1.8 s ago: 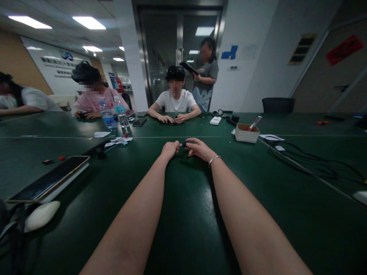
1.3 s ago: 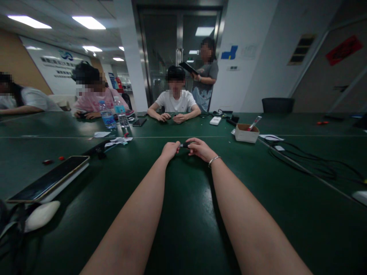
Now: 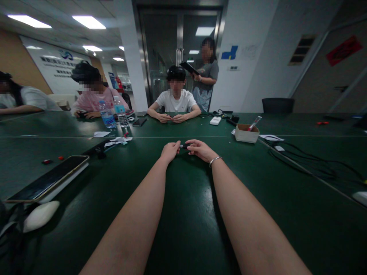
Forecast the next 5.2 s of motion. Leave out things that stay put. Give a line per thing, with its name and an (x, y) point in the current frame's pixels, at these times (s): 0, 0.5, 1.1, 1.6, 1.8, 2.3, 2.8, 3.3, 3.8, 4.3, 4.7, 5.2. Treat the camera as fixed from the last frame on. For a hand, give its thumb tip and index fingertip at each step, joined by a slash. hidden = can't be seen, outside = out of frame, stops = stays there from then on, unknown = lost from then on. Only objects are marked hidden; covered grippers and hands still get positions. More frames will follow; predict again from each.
left hand: (180, 141)/(179, 151) (181, 141)/(181, 149) (185, 147)/(183, 145) (185, 145)/(184, 147) (185, 145)/(184, 147) (185, 145)/(183, 150) (184, 145)/(183, 149) (185, 145)/(183, 145) stops

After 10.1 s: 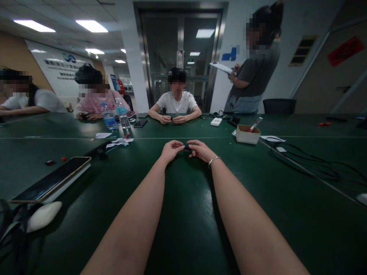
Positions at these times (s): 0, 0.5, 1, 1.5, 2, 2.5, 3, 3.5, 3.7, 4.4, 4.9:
left hand: (185, 148)/(182, 145) (184, 146)/(183, 145) (184, 144)/(182, 147) (182, 145)/(182, 143) (183, 146)/(183, 144) (182, 145)/(183, 144) (184, 146)/(183, 146) (184, 148)/(184, 146) (184, 146)/(183, 144) (184, 146)/(183, 147) (178, 140)/(179, 147)

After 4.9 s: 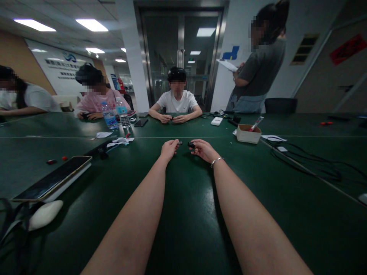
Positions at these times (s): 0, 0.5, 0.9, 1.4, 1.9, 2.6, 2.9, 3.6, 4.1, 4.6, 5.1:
left hand: (178, 139)/(179, 146) (182, 142)/(181, 149) (182, 142)/(181, 150) (182, 142)/(180, 153) (182, 142)/(181, 152) (185, 144)/(183, 148) (185, 147)/(184, 144) (185, 144)/(184, 145) (181, 142)/(183, 144) (184, 145)/(183, 144) (183, 145)/(183, 144)

